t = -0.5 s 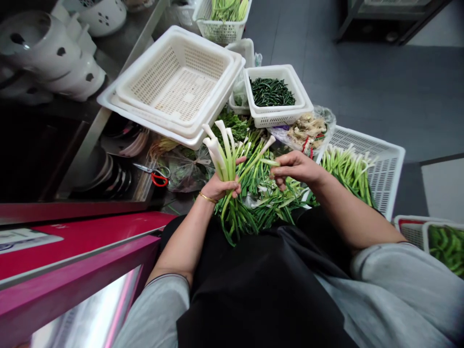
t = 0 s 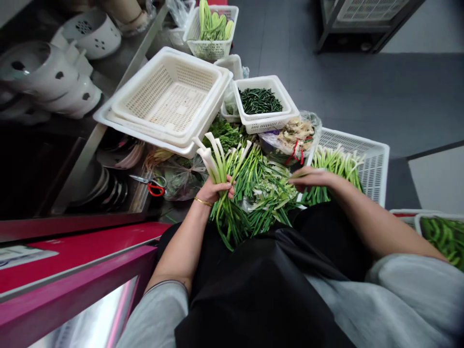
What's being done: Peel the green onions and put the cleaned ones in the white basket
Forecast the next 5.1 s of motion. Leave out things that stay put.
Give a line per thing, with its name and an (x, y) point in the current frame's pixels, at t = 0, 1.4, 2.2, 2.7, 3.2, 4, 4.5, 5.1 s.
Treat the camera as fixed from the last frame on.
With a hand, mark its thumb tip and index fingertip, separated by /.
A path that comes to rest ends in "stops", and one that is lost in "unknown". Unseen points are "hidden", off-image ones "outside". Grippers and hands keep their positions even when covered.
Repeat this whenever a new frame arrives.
bunch of green onions: (221, 184) (225, 176) (211, 167) (226, 175) (224, 198) (206, 212) (226, 211) (212, 210)
long green onion: hidden hidden hidden (260, 165) (242, 196) (228, 209) (250, 208) (238, 204)
left hand: (231, 186)/(231, 182) (236, 182)/(237, 181) (226, 175)/(227, 174) (243, 178)/(240, 177) (242, 206)/(237, 199) (228, 220)/(229, 202) (246, 223)/(241, 215) (230, 219)/(228, 210)
right hand: (287, 177)/(291, 179) (238, 161)/(241, 165) (248, 162)/(251, 163) (254, 166)/(262, 167) (252, 176)/(256, 172) (290, 181)/(295, 181) (251, 222)/(263, 221) (296, 180)/(299, 178)

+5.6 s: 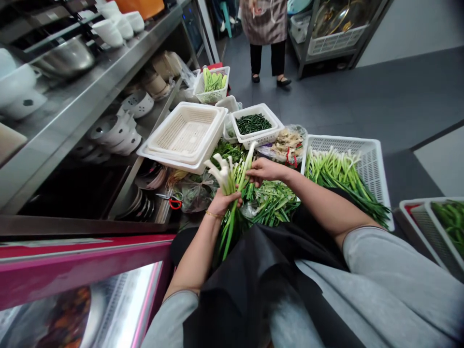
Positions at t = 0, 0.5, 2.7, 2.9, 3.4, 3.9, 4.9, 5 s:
bunch of green onions: (229, 189) (204, 185) (214, 200) (213, 198) (226, 189) (214, 184) (212, 178) (212, 178)
long green onion: (241, 182) (210, 187) (220, 198) (216, 193) hidden hidden hidden hidden
left hand: (240, 193)/(239, 187) (214, 187)/(212, 182) (226, 207)/(224, 201) (224, 203)/(222, 199) (235, 192)/(234, 187) (224, 185)/(224, 184) (221, 179)/(219, 180) (222, 179)/(220, 179)
right hand: (242, 178)/(249, 180) (279, 177)/(284, 176) (311, 126)/(315, 138) (272, 166)/(279, 171) (230, 172)/(238, 178) (237, 171)/(238, 165) (259, 171)/(261, 174) (259, 171)/(261, 173)

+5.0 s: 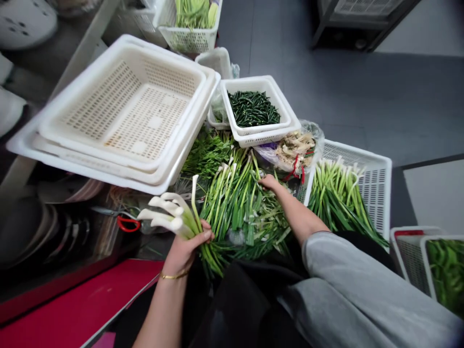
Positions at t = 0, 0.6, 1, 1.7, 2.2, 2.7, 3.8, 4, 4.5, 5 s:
bunch of green onions: (191, 227) (182, 304) (220, 326) (234, 294) (207, 320) (227, 303) (219, 276) (198, 334) outside outside
green onion stalk: (259, 180) (257, 217) (237, 308) (259, 274) (227, 297) hidden hidden hidden hidden hidden
thick green onion: hidden hidden hidden hidden hidden hidden (235, 243) (240, 311) (244, 331) (248, 295)
left hand: (211, 232)/(207, 227) (219, 298)/(216, 268) (248, 344)/(239, 304) (261, 310)/(245, 295) (239, 327)/(228, 300) (250, 318)/(242, 287) (239, 285)/(229, 268) outside/(214, 323) outside/(227, 337) outside/(242, 337)
right hand: (257, 183)/(259, 184) (224, 232)/(235, 229) (264, 333)/(248, 304) (272, 284)/(276, 268) outside/(316, 308) (189, 341)/(166, 273) (231, 249)/(237, 245) (304, 226)/(301, 224) (285, 311)/(267, 269) (315, 211)/(307, 218)

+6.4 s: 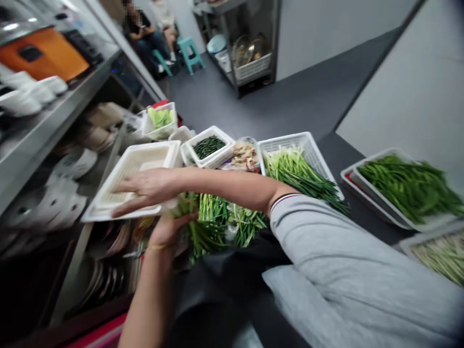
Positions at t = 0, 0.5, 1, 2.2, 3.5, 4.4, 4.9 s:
bunch of green onions: (188, 211) (211, 120) (286, 174) hidden hidden hidden hidden
white-tipped green onion: hidden hidden hidden hidden (200, 194) (183, 210) (180, 206)
left hand: (195, 214)/(190, 204) (213, 132)/(206, 116) (211, 203)/(208, 203) (214, 208)/(211, 207) (184, 204)/(181, 200) (182, 219)/(186, 222) (178, 209)/(187, 209)
right hand: (177, 195)/(167, 188) (238, 142)/(232, 131) (273, 170)/(279, 170) (252, 179)/(252, 179) (196, 193)/(200, 196) (207, 206)/(213, 202) (196, 194)/(201, 196)

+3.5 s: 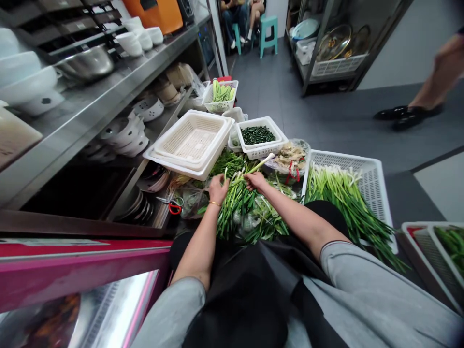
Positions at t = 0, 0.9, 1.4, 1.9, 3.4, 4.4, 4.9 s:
white-tipped green onion: (246, 177) (230, 184) (232, 180) hidden hidden (214, 185) (238, 190)
slender green onion: hidden hidden hidden hidden (260, 198) (229, 185) (263, 186)
left hand: (229, 180)/(226, 175) (227, 192)/(227, 197) (231, 182)/(235, 185) unknown
right hand: (243, 174)/(245, 179) (251, 190)/(256, 190) (259, 175)/(259, 179) (248, 178)/(246, 178) (256, 201)/(259, 200) (293, 193)/(299, 196) (263, 183)/(262, 181)

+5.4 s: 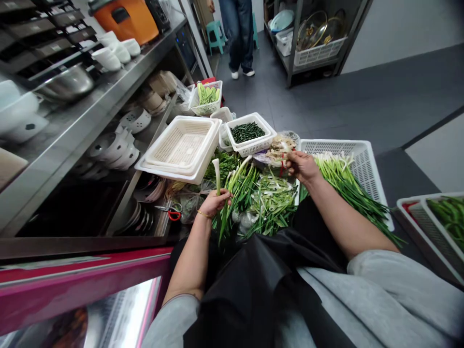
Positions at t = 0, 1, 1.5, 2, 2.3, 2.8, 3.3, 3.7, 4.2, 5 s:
white-tipped green onion: (219, 195) (197, 186) (199, 187) (228, 190) (217, 191) (206, 192) (215, 188) (220, 189) (205, 184) (202, 183)
slender green onion: (230, 190) (198, 184) (201, 185) (204, 186) (206, 186) (210, 187) (220, 185) (224, 185) (208, 181) hidden
large-bulbed green onion: hidden hidden (236, 180) (246, 182) (234, 188) (223, 186) (225, 181) (233, 179) (216, 181) (207, 182)
left hand: (231, 192)/(232, 196) (204, 181)/(208, 186) (209, 182)/(213, 184) (239, 194)/(238, 192) (226, 196)/(226, 197) (217, 194)/(217, 197) (226, 191)/(229, 194) (231, 192)/(233, 195) (216, 187)/(223, 190) (210, 177)/(212, 184)
right hand: (281, 155)/(283, 161) (236, 178)/(239, 181) (231, 181)/(234, 183) (237, 187)/(242, 190) (246, 195)/(249, 197) (245, 184)/(247, 186) (231, 172)/(235, 176) (232, 178)/(236, 178) (265, 200)/(264, 197) (238, 157)/(236, 154)

